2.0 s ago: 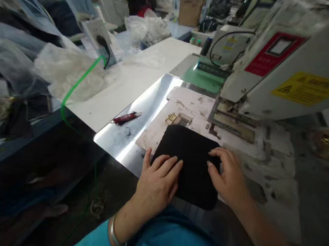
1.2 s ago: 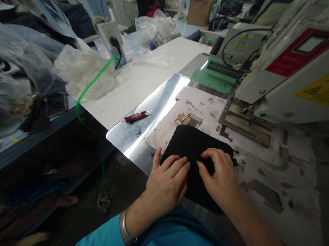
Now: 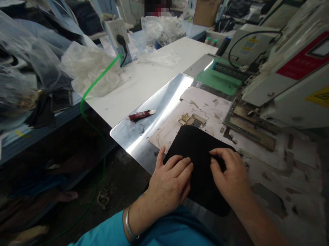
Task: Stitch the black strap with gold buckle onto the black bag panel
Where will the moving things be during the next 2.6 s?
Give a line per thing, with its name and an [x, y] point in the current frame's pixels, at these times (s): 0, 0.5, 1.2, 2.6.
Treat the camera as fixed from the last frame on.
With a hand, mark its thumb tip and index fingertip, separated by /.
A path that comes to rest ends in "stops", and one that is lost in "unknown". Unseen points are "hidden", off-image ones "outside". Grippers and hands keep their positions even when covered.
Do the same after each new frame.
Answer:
right hand: [210, 158]/[208, 155] [215, 158]/[218, 155] [227, 160]/[232, 157] [229, 162]/[226, 160]

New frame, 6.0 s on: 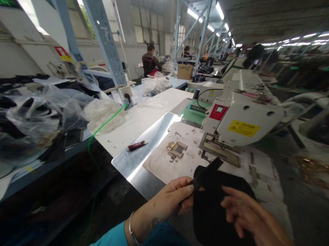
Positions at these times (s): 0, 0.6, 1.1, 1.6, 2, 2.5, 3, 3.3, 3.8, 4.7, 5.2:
black strap: [206, 174] [230, 186] [227, 185] [223, 186] [221, 190] [225, 190] [222, 187] [226, 188] [221, 190] [215, 187] [214, 185]
left hand: [194, 186]/[200, 192] [204, 179]/[204, 188] [207, 187]/[203, 199] [209, 187]/[203, 198] [220, 191]/[217, 198] [219, 192]/[217, 200] [220, 191]/[217, 199] [222, 193]/[219, 201] [219, 189]/[218, 197] [220, 185]/[219, 188] [214, 179]/[214, 181]
right hand: [239, 200]/[229, 193] [217, 180]/[208, 180] [224, 177]/[218, 178] [247, 175]/[235, 177] [237, 174]/[233, 191] [248, 177]/[246, 194] [293, 183]/[292, 200] [253, 187]/[247, 179] [266, 185]/[269, 204] [222, 195]/[223, 209] [213, 205]/[210, 201]

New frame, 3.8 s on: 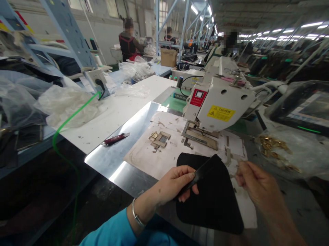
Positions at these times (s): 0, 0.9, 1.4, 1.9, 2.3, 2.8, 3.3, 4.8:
black strap: [199, 174] [194, 172] [194, 170] [238, 197] [236, 191] [236, 188] [232, 189] [216, 197]
left hand: [197, 173]/[197, 180] [198, 170]/[198, 172] [193, 165]/[194, 166] [208, 207]/[215, 196] [210, 194]/[210, 189] [214, 190]/[215, 186] [209, 178]/[210, 182] [225, 179]/[216, 186]
right hand: [237, 164]/[238, 179] [200, 178]/[201, 190] [192, 188]/[191, 185] [230, 184]/[218, 180] [238, 176]/[221, 173] [233, 181]/[222, 169] [230, 185]/[222, 172] [252, 170]/[252, 172]

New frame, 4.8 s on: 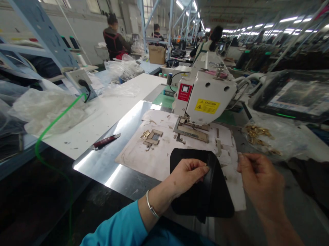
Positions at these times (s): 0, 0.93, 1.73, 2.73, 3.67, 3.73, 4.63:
black strap: [207, 186] [206, 172] [202, 161] [207, 156] [211, 161] [212, 161] [221, 160]
left hand: [213, 168]/[207, 176] [204, 154]/[200, 160] [187, 152]/[185, 154] [188, 156]/[180, 148] [209, 166]/[206, 166] [209, 165]/[207, 166] [192, 160]/[187, 155]

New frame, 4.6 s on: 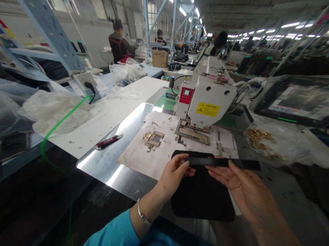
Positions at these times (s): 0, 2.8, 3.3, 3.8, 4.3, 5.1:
black bag panel: [202, 187] hidden [210, 159] [204, 144] [199, 138] [198, 138]
black strap: [222, 163] [260, 160] [239, 167] [216, 168] [212, 164] hidden
right hand: [229, 162]/[221, 165] [253, 158]/[248, 154] [236, 167]/[230, 159] [221, 171]/[214, 155] [216, 168]/[210, 152] unknown

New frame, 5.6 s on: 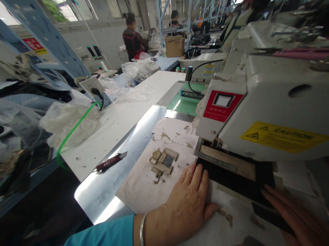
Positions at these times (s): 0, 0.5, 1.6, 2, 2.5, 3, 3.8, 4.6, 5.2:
black strap: hidden hidden [293, 227] [304, 229] [291, 169] [275, 204] outside outside [283, 231]
left hand: [220, 208]/[209, 173] [221, 206]/[212, 173] [217, 202]/[212, 180] [215, 199]/[212, 182] [214, 199]/[213, 182] [258, 210]/[242, 191] [250, 221]/[243, 221] outside/[261, 243] [256, 208]/[238, 194]

